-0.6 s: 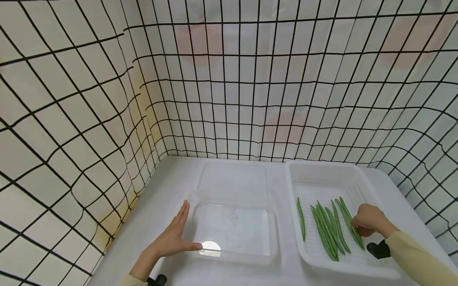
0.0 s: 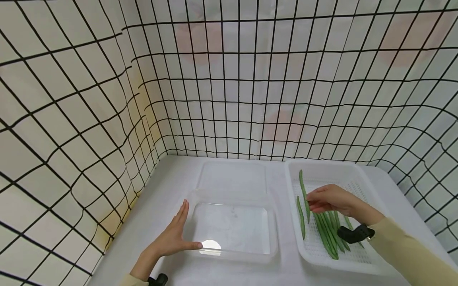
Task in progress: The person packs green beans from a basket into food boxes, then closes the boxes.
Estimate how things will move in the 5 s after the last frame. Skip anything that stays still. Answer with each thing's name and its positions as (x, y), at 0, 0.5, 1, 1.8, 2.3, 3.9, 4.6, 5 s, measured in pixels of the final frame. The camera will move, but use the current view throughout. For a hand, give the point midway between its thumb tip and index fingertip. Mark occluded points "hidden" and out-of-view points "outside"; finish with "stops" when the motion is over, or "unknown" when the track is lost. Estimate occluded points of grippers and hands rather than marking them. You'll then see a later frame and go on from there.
green bean: (306, 196) (252, 201) (219, 221) (216, 227) stops
green bean: (350, 216) (350, 216) (350, 216) (350, 216) (350, 216) (345, 219) (303, 198) (262, 199)
right hand: (308, 199) (257, 204) (223, 224) (223, 222) (268, 193) (348, 220) (304, 197) (263, 199)

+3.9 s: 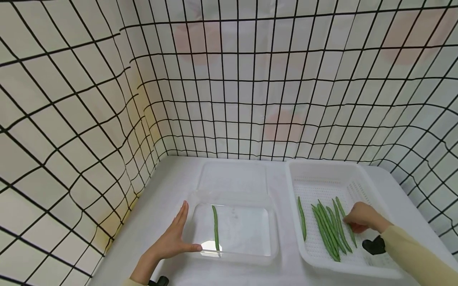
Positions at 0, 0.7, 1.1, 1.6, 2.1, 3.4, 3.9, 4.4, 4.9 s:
green bean: (346, 221) (304, 200) (262, 201) (227, 216) (221, 224) (230, 228) stops
right hand: (349, 221) (305, 198) (263, 200) (229, 215) (224, 223) (299, 186) (343, 211) (345, 222) (344, 226)

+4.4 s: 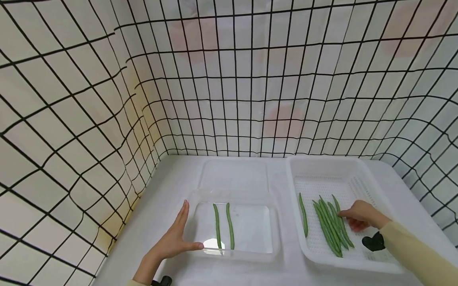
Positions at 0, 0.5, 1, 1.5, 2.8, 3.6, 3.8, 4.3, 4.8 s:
green bean: (341, 222) (341, 225) (340, 216) (316, 202) (244, 218) (241, 227) stops
right hand: (346, 218) (345, 222) (340, 211) (318, 196) (246, 212) (247, 215) (254, 208) (294, 192) (338, 213)

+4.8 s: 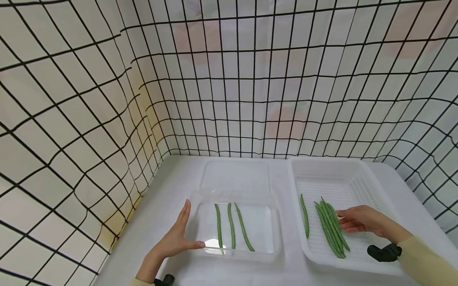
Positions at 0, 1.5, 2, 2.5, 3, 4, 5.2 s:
green bean: (335, 223) (335, 223) (333, 223) (339, 215) (314, 199) (246, 213) (240, 226)
right hand: (339, 215) (337, 224) (337, 223) (340, 211) (313, 194) (247, 207) (270, 195)

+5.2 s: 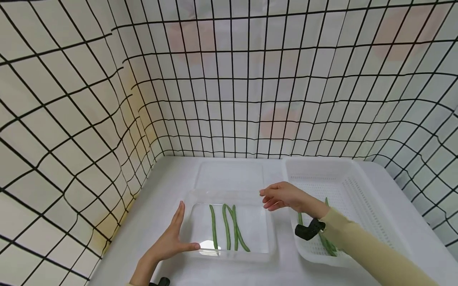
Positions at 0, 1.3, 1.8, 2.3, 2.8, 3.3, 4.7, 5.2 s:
green bean: (327, 202) (327, 202) (331, 218) (333, 217) (322, 202) (289, 195) (247, 216) (241, 225)
right hand: (264, 195) (334, 218) (337, 222) (337, 219) (323, 204) (292, 196) (250, 215) (263, 203)

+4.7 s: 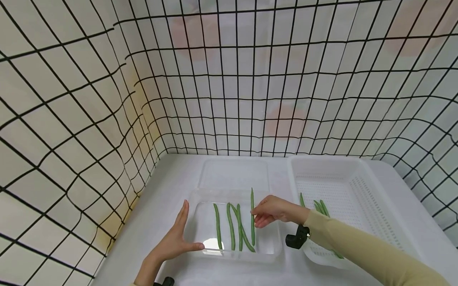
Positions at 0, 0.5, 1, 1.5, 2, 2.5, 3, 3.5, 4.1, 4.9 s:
green bean: (253, 217) (246, 225) stops
green bean: (324, 208) (324, 208) (324, 208) (324, 208) (332, 223) (334, 221) (324, 208) (293, 203) (252, 213) (235, 227)
right hand: (255, 215) (269, 203) (317, 200) (330, 219) (332, 222) (335, 218) (322, 204) (293, 197) (254, 206) (250, 209)

